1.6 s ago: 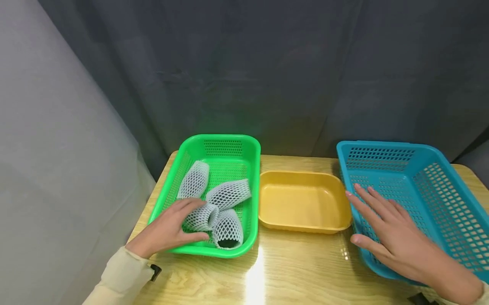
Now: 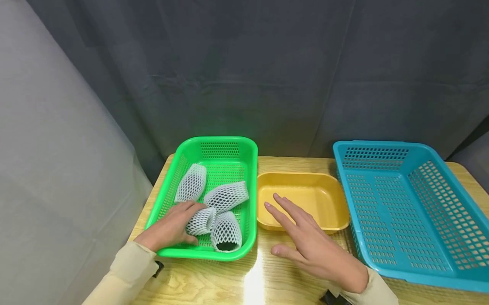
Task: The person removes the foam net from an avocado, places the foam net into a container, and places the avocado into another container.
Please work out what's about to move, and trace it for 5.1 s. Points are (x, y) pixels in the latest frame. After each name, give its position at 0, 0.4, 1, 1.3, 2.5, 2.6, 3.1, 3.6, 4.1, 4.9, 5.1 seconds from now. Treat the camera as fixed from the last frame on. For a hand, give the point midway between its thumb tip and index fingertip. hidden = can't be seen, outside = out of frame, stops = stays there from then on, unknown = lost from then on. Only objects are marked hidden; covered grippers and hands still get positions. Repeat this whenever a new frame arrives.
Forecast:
white foam net sleeve: (199, 220) (199, 220) (199, 220) (198, 218) (208, 214) (210, 214) (219, 214) (233, 218) (245, 225) (268, 237) (273, 240)
dark green avocado: (199, 221) (199, 221) (198, 220) (197, 219) (207, 215) (209, 215) (218, 215) (232, 219) (244, 226) (266, 237) (271, 240)
left hand: (211, 223) (211, 222) (209, 218) (208, 216) (217, 212) (219, 212) (229, 211) (242, 215) (255, 221) (275, 232) (280, 235)
right hand: (276, 225) (264, 227) (256, 225) (255, 225) (257, 222) (258, 222) (263, 224) (273, 226) (280, 228) (295, 235) (298, 237)

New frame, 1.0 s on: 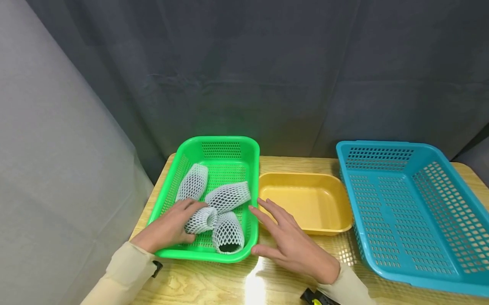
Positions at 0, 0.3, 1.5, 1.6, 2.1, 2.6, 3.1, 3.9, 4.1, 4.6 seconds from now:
white foam net sleeve: (200, 220) (199, 219) (209, 215) (211, 214) (220, 215) (234, 219) (246, 226) (269, 238) (274, 242) (286, 260)
dark green avocado: (199, 220) (198, 220) (208, 216) (210, 215) (219, 215) (233, 220) (245, 227) (267, 239) (272, 242) (284, 259)
left hand: (210, 218) (209, 217) (218, 213) (220, 212) (230, 212) (243, 215) (256, 223) (277, 234) (281, 236) (293, 254)
right hand: (258, 226) (256, 226) (259, 223) (260, 223) (264, 226) (274, 228) (282, 230) (297, 236) (300, 239) (307, 245)

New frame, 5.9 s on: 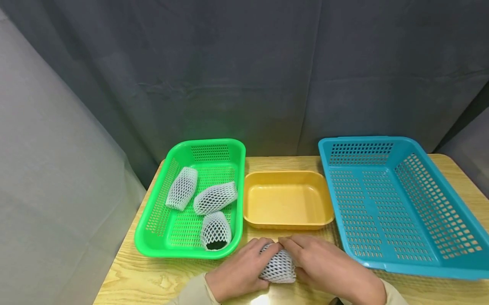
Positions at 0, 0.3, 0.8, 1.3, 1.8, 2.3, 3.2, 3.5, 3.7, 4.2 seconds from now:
left hand: (282, 261) (281, 256) (280, 252) stops
right hand: (293, 249) (296, 252) (297, 262) (297, 258) (293, 254) (290, 251) (281, 254) (282, 255) (283, 258) (286, 254)

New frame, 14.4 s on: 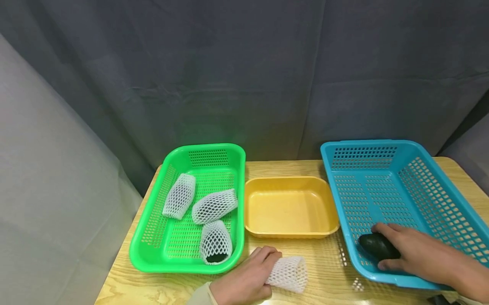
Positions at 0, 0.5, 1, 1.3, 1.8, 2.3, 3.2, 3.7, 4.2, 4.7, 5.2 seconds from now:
white foam net sleeve: (287, 274) (287, 273) (287, 273) (287, 271) (290, 272) (300, 267) (299, 239) (290, 216) (288, 205) (290, 202) (289, 197)
dark green avocado: (380, 247) (379, 251) (381, 253) (378, 251) (380, 251) (400, 251) stops
left hand: (281, 267) (280, 266) (283, 267) (283, 266) (286, 265) (293, 259) (287, 228) (283, 211) (281, 202) (283, 201) (282, 195)
right hand: (375, 243) (375, 246) (376, 244) (376, 242) (371, 242) (340, 246) (314, 229) (304, 226) (302, 215) (298, 203) (298, 198)

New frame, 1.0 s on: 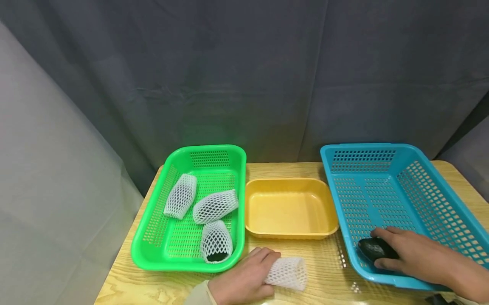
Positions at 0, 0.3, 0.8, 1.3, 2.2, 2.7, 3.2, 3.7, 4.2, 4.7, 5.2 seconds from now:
white foam net sleeve: (287, 273) (287, 271) (290, 272) (300, 267) (299, 238) (290, 216) (288, 206) (290, 203) (289, 198) (293, 197) (295, 198)
dark green avocado: (379, 252) (375, 250) (377, 248) (393, 241) stops
left hand: (282, 267) (282, 266) (286, 265) (293, 259) (287, 228) (283, 211) (281, 202) (283, 202) (282, 196) (284, 195) (289, 194)
right hand: (375, 245) (374, 244) (370, 243) (338, 246) (314, 228) (304, 225) (302, 215) (298, 203) (298, 199) (300, 197) (301, 195)

